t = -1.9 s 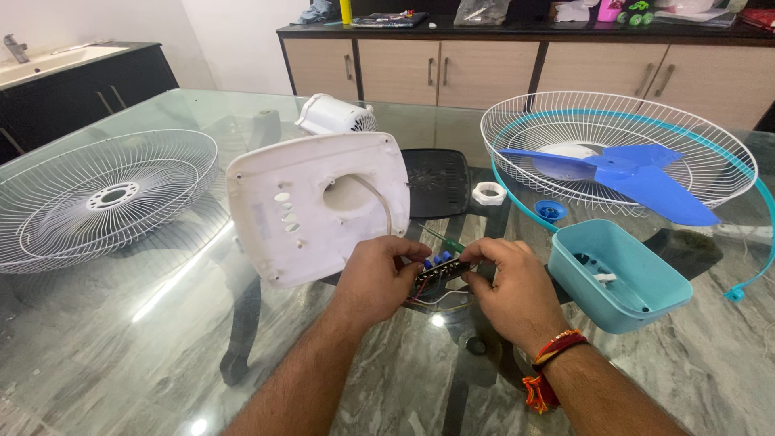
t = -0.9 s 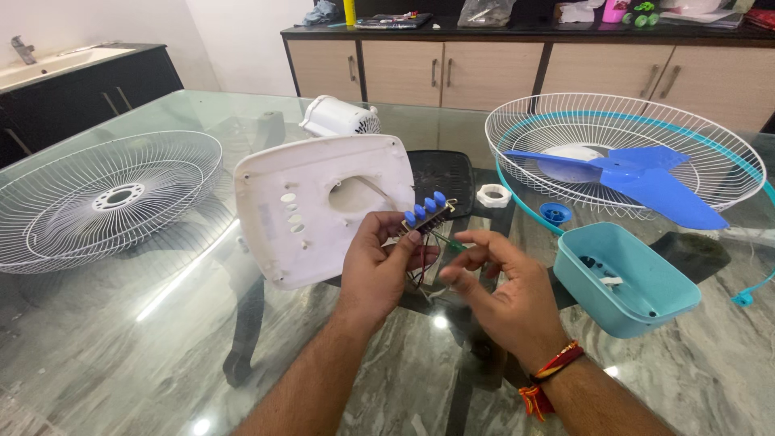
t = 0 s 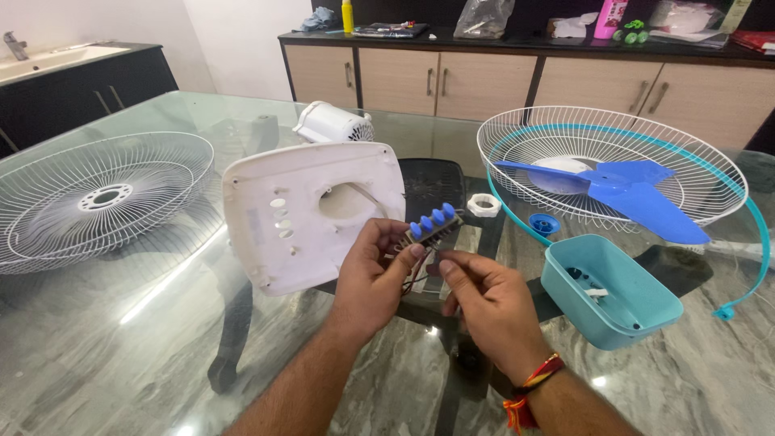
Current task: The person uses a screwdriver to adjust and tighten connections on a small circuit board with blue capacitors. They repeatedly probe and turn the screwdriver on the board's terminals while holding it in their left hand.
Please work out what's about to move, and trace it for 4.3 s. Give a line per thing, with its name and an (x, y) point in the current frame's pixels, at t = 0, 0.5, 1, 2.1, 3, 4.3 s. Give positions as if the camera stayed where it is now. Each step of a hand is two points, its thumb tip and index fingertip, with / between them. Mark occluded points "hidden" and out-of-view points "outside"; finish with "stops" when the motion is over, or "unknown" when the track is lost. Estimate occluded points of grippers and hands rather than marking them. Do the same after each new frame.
switch board with blue buttons: (431, 229) (448, 237) (445, 239) (439, 241) (414, 233) hidden
thin electrical wires: (420, 270) (441, 281) (438, 283) (434, 284) (425, 280) (450, 267)
left hand: (416, 249)/(411, 233) (433, 263)/(426, 253) (433, 263)/(424, 253) (431, 263)/(418, 255) (413, 252)/(397, 251) (444, 268)/(450, 265)
right hand: (447, 271)/(438, 259) (461, 268)/(460, 259) (459, 268)/(460, 259) (454, 273)/(445, 259) (459, 272)/(462, 253) (466, 271)/(462, 255)

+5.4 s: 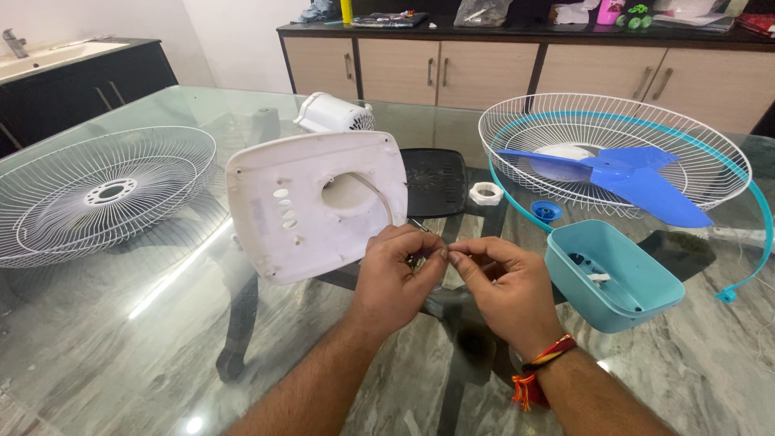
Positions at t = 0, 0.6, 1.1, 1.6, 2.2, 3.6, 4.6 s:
switch board with blue buttons: (415, 259) (407, 256) (398, 254) (401, 254) (414, 252) (423, 261) (432, 235)
green-handled screwdriver: (421, 226) (421, 226) (421, 226) (421, 226) (421, 226) (436, 243) hidden
thin electrical wires: (446, 252) (446, 249) (429, 285) (431, 280) (409, 286) (425, 294) (424, 288)
left hand: (442, 254)/(440, 251) (444, 252)/(444, 252) (432, 247)/(433, 246) (438, 251)/(441, 246) (410, 234)/(403, 236) (416, 264)/(408, 274) (424, 249)/(418, 238)
right hand: (456, 260)/(451, 252) (456, 259)/(453, 248) (484, 244)/(482, 238) (463, 253)/(459, 252) (475, 247)/(470, 239) (460, 264)/(446, 249) (465, 247)/(457, 227)

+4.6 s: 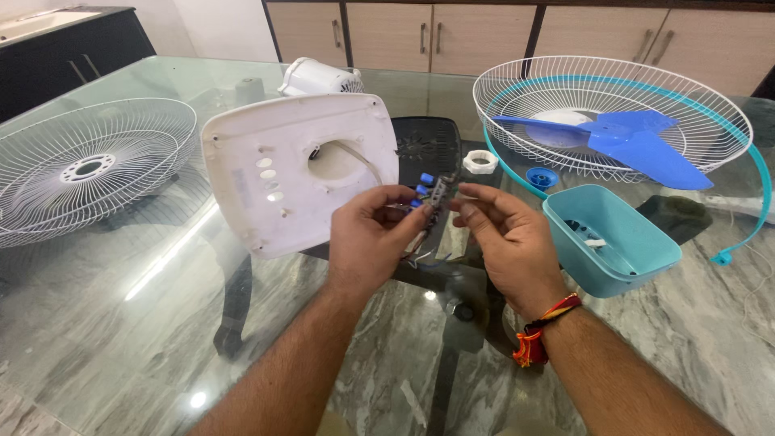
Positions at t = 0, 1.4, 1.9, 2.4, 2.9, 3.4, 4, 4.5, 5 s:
switch board with blue buttons: (431, 200) (423, 202) (422, 204) (418, 205) (424, 205) (430, 208) (417, 211) (426, 217) (426, 205)
thin electrical wires: (424, 254) (444, 245) (444, 248) (443, 250) (441, 252) (439, 255) (446, 247) (450, 245) (453, 238)
left hand: (423, 215)/(417, 203) (435, 221)/(416, 203) (431, 222)/(410, 195) (427, 217)/(406, 196) (435, 225)/(416, 197) (436, 225)/(420, 198) (424, 224)/(405, 198) (443, 216)/(439, 200) (444, 224)/(449, 212)
right hand: (466, 211)/(458, 191) (455, 224)/(450, 218) (454, 226)/(446, 220) (459, 228)/(442, 222) (455, 232)/(447, 221) (452, 231)/(454, 222) (462, 222)/(455, 221) (467, 221)/(460, 218) (463, 222)/(455, 213)

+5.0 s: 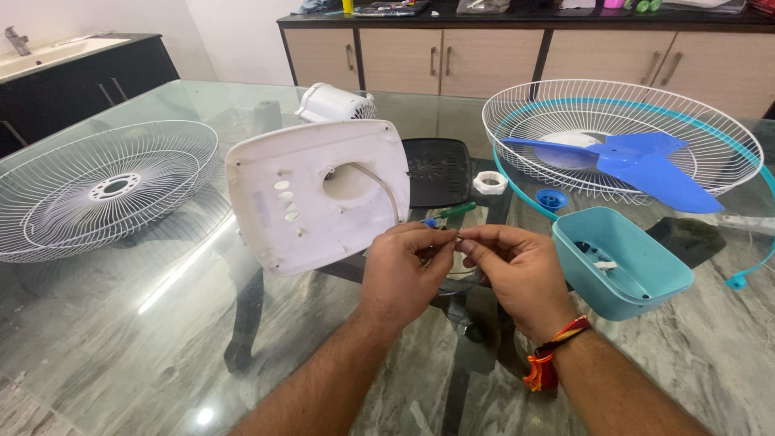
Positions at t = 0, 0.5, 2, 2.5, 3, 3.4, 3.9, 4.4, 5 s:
switch board with blue buttons: (431, 228) hidden (428, 248) (432, 249) (408, 216) (401, 215) (423, 226) stops
thin electrical wires: (458, 260) (459, 260) (444, 266) (449, 274) (427, 266) (424, 267) (434, 268) (441, 266) (445, 266)
left hand: (449, 247)/(453, 234) (450, 250)/(452, 243) (417, 233)/(413, 227) (430, 252)/(416, 223) (415, 230)/(401, 208) (413, 224)/(397, 207) (436, 234)/(417, 221) (437, 239)/(418, 226) (438, 240)/(419, 228)
right hand: (468, 244)/(460, 235) (464, 247)/(459, 244) (477, 248)/(464, 240) (469, 257)/(450, 247) (458, 244)/(446, 220) (432, 267)/(434, 257) (445, 257)/(449, 239) (458, 249)/(460, 230) (461, 244)/(453, 229)

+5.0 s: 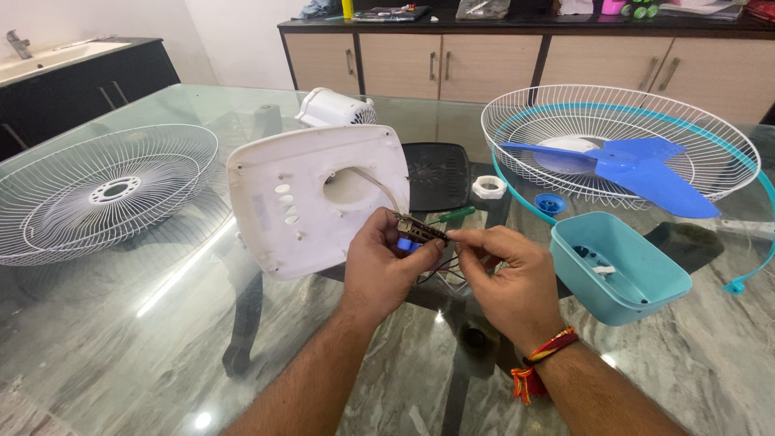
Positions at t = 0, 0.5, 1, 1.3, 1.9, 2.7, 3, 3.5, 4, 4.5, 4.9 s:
right hand: (458, 248)/(450, 233) (457, 258)/(448, 235) (457, 254)/(448, 244) (454, 256)/(451, 235) (457, 254)/(454, 241) (453, 252)/(449, 247) (462, 250)/(461, 240) (458, 250)/(454, 242) (465, 247)/(459, 239) (463, 259)/(459, 246) (461, 257)/(451, 252)

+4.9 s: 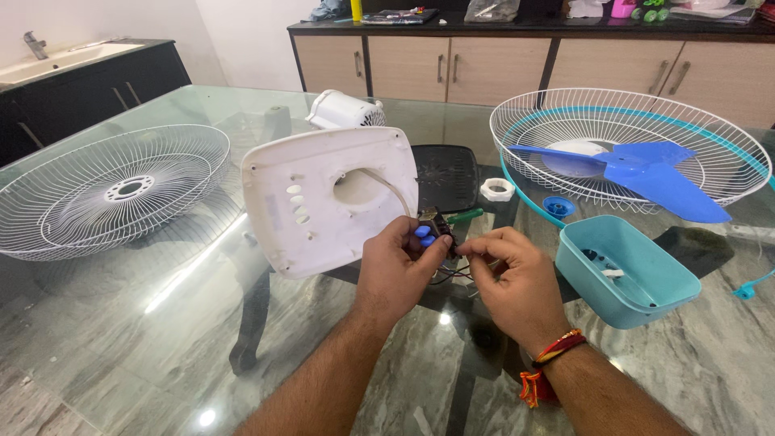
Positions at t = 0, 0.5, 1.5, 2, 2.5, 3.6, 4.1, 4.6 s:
switch board with blue buttons: (435, 231) (436, 228) (439, 230) (437, 230) (432, 229) (456, 243) (469, 237) (469, 237)
thin electrical wires: (452, 272) (453, 269) (455, 271) (456, 273) (458, 270) (467, 269) (464, 268) (474, 267)
left hand: (446, 243)/(433, 243) (448, 243)/(439, 230) (447, 243)/(440, 232) (438, 243)/(437, 227) (433, 240)/(429, 226) (433, 246)/(431, 210) (459, 254)/(465, 244) (468, 263)/(472, 253)
right hand: (470, 257)/(460, 252) (472, 251)/(469, 242) (473, 250)/(467, 243) (470, 251)/(464, 246) (481, 241)/(477, 240) (482, 243)/(478, 240) (476, 249)/(471, 243) (480, 247)/(474, 248)

